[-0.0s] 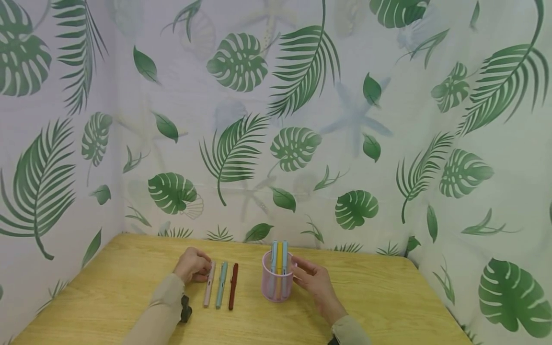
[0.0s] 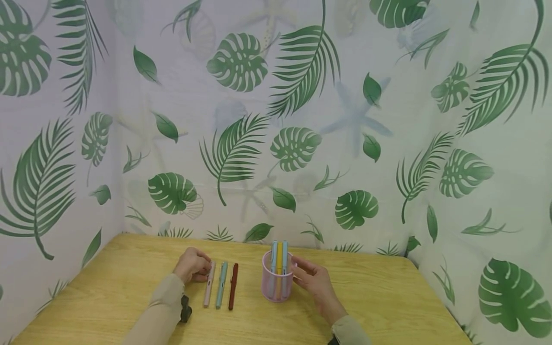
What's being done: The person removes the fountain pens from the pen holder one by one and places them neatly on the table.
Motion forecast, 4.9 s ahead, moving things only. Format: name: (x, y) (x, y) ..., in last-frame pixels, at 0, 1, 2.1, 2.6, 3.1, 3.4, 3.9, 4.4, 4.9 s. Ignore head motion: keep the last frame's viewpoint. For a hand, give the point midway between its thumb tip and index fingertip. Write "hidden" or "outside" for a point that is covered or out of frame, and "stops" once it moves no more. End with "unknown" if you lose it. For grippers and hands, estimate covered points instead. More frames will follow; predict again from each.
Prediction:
left hand: (225, 258) (224, 255) (237, 241) (250, 237) (261, 235) (266, 235) (274, 237) (277, 237) (281, 238)

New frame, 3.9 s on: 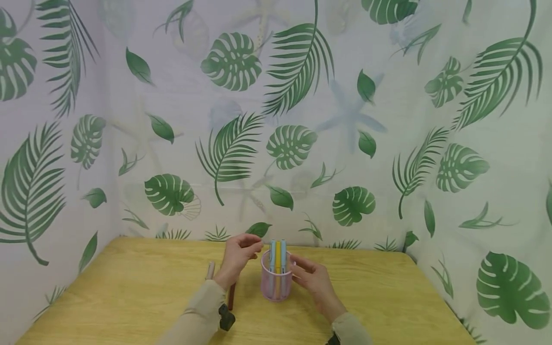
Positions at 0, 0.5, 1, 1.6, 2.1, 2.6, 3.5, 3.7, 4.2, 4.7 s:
light blue fountain pen: (273, 265) (273, 265) (273, 265) (272, 264) (270, 260) (268, 255) (264, 245) (262, 244) (258, 241) (251, 236)
left hand: (272, 236) (275, 236) (279, 237) (281, 237) (279, 232) (274, 226) (269, 220) (267, 218) (261, 215) (254, 213)

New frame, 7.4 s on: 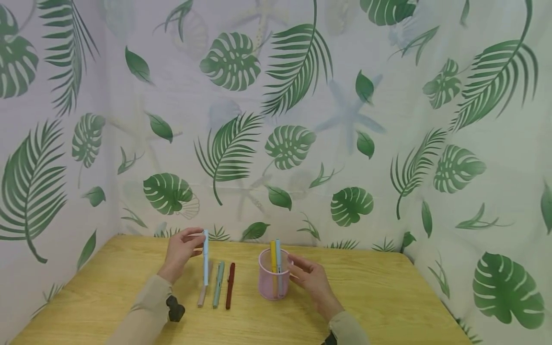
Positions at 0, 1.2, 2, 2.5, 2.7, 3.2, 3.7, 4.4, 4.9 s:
light blue fountain pen: (206, 258) (191, 277) (188, 282) (190, 282) (190, 283) (196, 276) stops
left hand: (219, 227) (211, 249) (211, 254) (212, 256) (212, 256) (211, 253) (219, 244) (237, 239) (247, 238)

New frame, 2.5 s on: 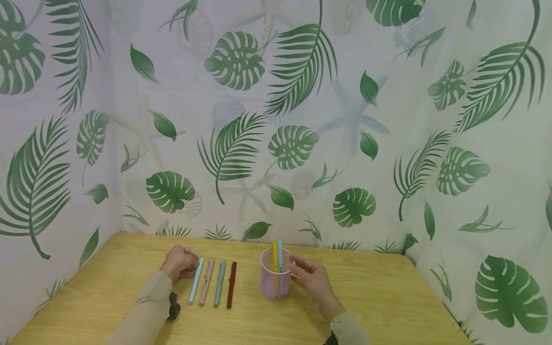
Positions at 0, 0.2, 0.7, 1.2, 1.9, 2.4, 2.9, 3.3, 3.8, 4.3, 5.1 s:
left hand: (213, 254) (214, 255) (213, 252) (221, 243) (239, 238) (249, 237) (261, 237) (263, 235) (274, 235) (281, 236) (285, 237)

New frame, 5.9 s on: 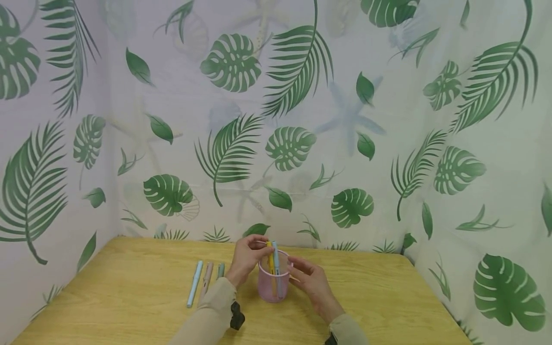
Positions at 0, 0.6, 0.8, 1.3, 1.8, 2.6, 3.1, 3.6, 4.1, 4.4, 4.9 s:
yellow fountain pen: (272, 266) (268, 263) (267, 262) (266, 255) (266, 252) (265, 247) (262, 246) (258, 242) (251, 237) (247, 235) (239, 237)
left hand: (280, 238) (276, 235) (276, 233) (274, 226) (272, 222) (269, 220) (266, 219) (261, 215) (253, 212) (250, 210) (241, 212)

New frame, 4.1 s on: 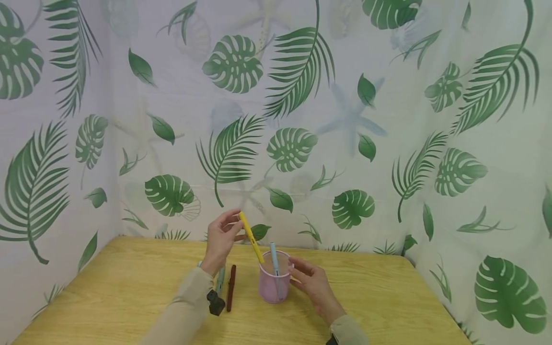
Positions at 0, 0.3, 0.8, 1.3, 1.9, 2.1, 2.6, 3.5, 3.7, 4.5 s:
yellow fountain pen: (252, 238) (248, 236) (240, 238) (232, 240) (227, 244) (225, 246) (213, 252) (200, 264) (197, 266) (187, 276)
left hand: (254, 213) (251, 211) (242, 213) (236, 215) (231, 218) (229, 219) (221, 224) (212, 233) (211, 235) (207, 248)

